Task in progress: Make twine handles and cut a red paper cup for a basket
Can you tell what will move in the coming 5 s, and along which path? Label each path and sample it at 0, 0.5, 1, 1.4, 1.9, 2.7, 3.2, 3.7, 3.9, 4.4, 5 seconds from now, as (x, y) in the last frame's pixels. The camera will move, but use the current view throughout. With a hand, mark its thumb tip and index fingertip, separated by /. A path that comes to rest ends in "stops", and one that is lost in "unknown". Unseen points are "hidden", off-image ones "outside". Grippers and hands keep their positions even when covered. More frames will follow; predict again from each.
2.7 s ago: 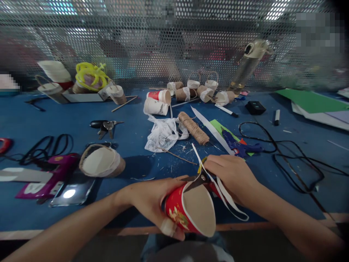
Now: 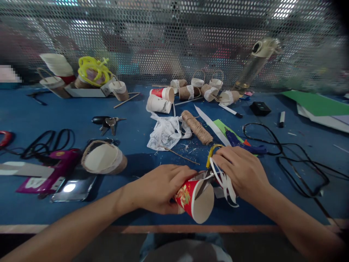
red paper cup: (195, 199) (196, 198) (195, 196) (195, 195) (197, 197) (197, 208) (197, 215) (197, 220) (196, 224) (197, 220) (192, 188)
red and yellow scissors: (210, 172) (210, 172) (211, 171) (213, 169) (215, 169) (214, 173) (213, 179) (211, 182) (210, 185) (209, 181) (213, 169)
white paper rim strip: (224, 182) (228, 178) (226, 188) (219, 193) (219, 193) (221, 201) (224, 208) (224, 209) (221, 213) (215, 192) (216, 166)
left hand: (189, 213)/(200, 177) (193, 216)/(200, 178) (195, 206)/(201, 171) (193, 207)/(199, 171) (195, 206)/(199, 171) (193, 225)/(200, 185) (190, 237)/(199, 196) (188, 256)/(200, 204) (185, 260)/(200, 207) outside/(201, 203) (188, 220)/(199, 172)
right hand: (218, 162)/(213, 163) (218, 161)/(213, 162) (221, 159)/(216, 162) (226, 158)/(218, 159) (221, 159)/(219, 162) (213, 161)/(218, 165) (207, 166)/(215, 169) (207, 168)/(212, 171) (205, 170)/(212, 174) (211, 165)/(213, 169) (227, 163)/(215, 162)

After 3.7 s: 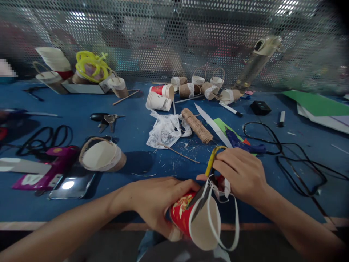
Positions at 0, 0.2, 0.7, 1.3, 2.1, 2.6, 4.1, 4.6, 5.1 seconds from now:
red paper cup: (196, 218) (195, 222) (196, 218) (192, 186) (191, 203) (192, 212) (192, 194) (194, 203) (195, 212)
red and yellow scissors: (211, 180) (210, 183) (209, 180) (212, 167) (211, 173) (208, 178) (212, 171) (211, 175) (209, 180)
white paper rim strip: (224, 207) (221, 212) (215, 190) (216, 164) (216, 168) (212, 166) (212, 157) (208, 157) (205, 161)
left hand: (187, 254)/(199, 202) (184, 258)/(199, 205) outside/(201, 201) (187, 218)/(199, 171) (179, 260)/(198, 199) outside/(202, 217) (181, 247)/(201, 182) (177, 257)/(197, 199) outside/(202, 213)
right hand: (207, 167)/(212, 169) (205, 168)/(212, 173) (211, 164)/(213, 168) (227, 161)/(215, 160) (223, 165)/(213, 167) (221, 169)/(209, 169) (226, 166)/(218, 169) (226, 170)/(217, 172) (223, 172)/(212, 173)

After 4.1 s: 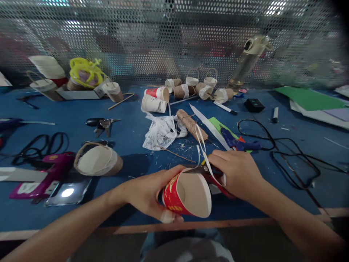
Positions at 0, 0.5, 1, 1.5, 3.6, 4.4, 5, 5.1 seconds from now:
red paper cup: (187, 194) (188, 202) (189, 211) (187, 197) hidden (182, 167) (186, 173) (186, 173)
red and yellow scissors: (207, 170) (206, 173) (204, 179) (218, 169) (210, 172) (208, 162) stops
white paper rim strip: (206, 156) (203, 157) (200, 160) (207, 144) (203, 145) (208, 148) (211, 143) (210, 143)
left hand: (175, 245)/(195, 181) (171, 255)/(192, 198) outside/(196, 211) (171, 249)/(191, 188) unknown
right hand: (220, 165)/(212, 168) (220, 168)/(212, 171) (217, 170)/(207, 172) (205, 168)/(208, 168) (198, 167)/(203, 167) (212, 161)/(209, 158) (220, 157)/(212, 156) (221, 157)/(213, 156)

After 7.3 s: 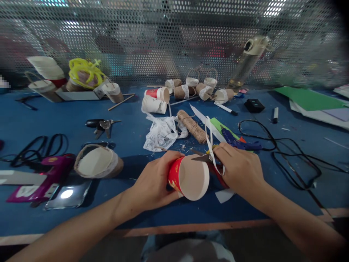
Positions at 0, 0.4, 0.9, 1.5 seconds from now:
red and yellow scissors: (212, 159) (212, 160) (212, 161) (215, 166)
left hand: (190, 191)/(185, 158) (191, 192)/(188, 161) (190, 196)/(188, 162) (190, 201)/(192, 164)
right hand: (224, 155)/(214, 154) (225, 156)/(214, 155) (226, 155)/(214, 155) (212, 161)/(213, 163)

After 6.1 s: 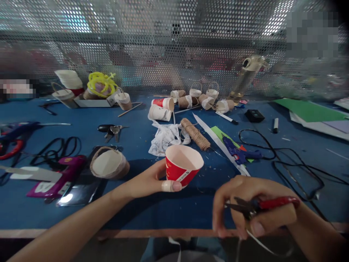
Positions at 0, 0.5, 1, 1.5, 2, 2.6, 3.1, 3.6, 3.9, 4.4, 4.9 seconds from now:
red paper cup: (183, 165) (181, 163) (181, 165) (182, 165) (180, 166) (185, 176) (188, 186) (189, 188) (191, 193) (192, 195) (191, 196)
red and yellow scissors: hidden (233, 186) (227, 168) (215, 165) (215, 168) (216, 174) (222, 187) (212, 171) (212, 172) stops
left hand: (182, 191)/(189, 167) (187, 187)/(184, 152) (187, 189)/(184, 155) (193, 187)/(188, 156) (192, 190)/(188, 159) (186, 186)/(184, 159) (183, 182)/(188, 166) (181, 180)/(189, 165) (184, 182)/(191, 167) (185, 183)/(191, 170) (185, 185)/(188, 171)

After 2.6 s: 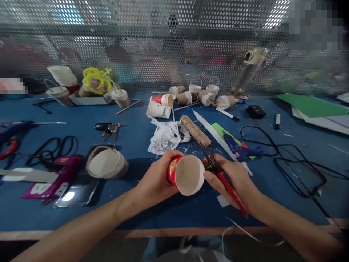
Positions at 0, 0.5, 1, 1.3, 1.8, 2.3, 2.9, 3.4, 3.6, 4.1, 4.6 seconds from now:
red paper cup: (186, 175) (189, 185) (190, 188) (193, 193) (194, 195) (192, 196) (194, 198) (195, 202) (195, 204) (195, 206) (195, 211)
red and yellow scissors: (218, 173) (225, 187) (214, 170) (214, 171) (215, 173) (213, 173) (214, 172) (214, 174) (215, 176) (215, 178) (215, 180)
left hand: (187, 185)/(184, 158) (183, 181)/(189, 165) (182, 179)/(190, 164) (185, 181)/(192, 167) (186, 183)/(192, 169) (186, 185)/(189, 171) (188, 186)/(191, 171) (190, 189)/(194, 175) (193, 193)/(196, 177) (195, 201)/(198, 180) (194, 212)/(198, 188)
right hand: (203, 173)/(204, 170) (215, 178)/(208, 169) (223, 162)/(208, 158) (218, 162)/(207, 158) (211, 163)/(208, 161) (209, 160)/(209, 160) (206, 162)/(210, 160) (206, 165)/(210, 162) (207, 165)/(211, 164) (207, 167)/(211, 165) (206, 168)/(210, 168)

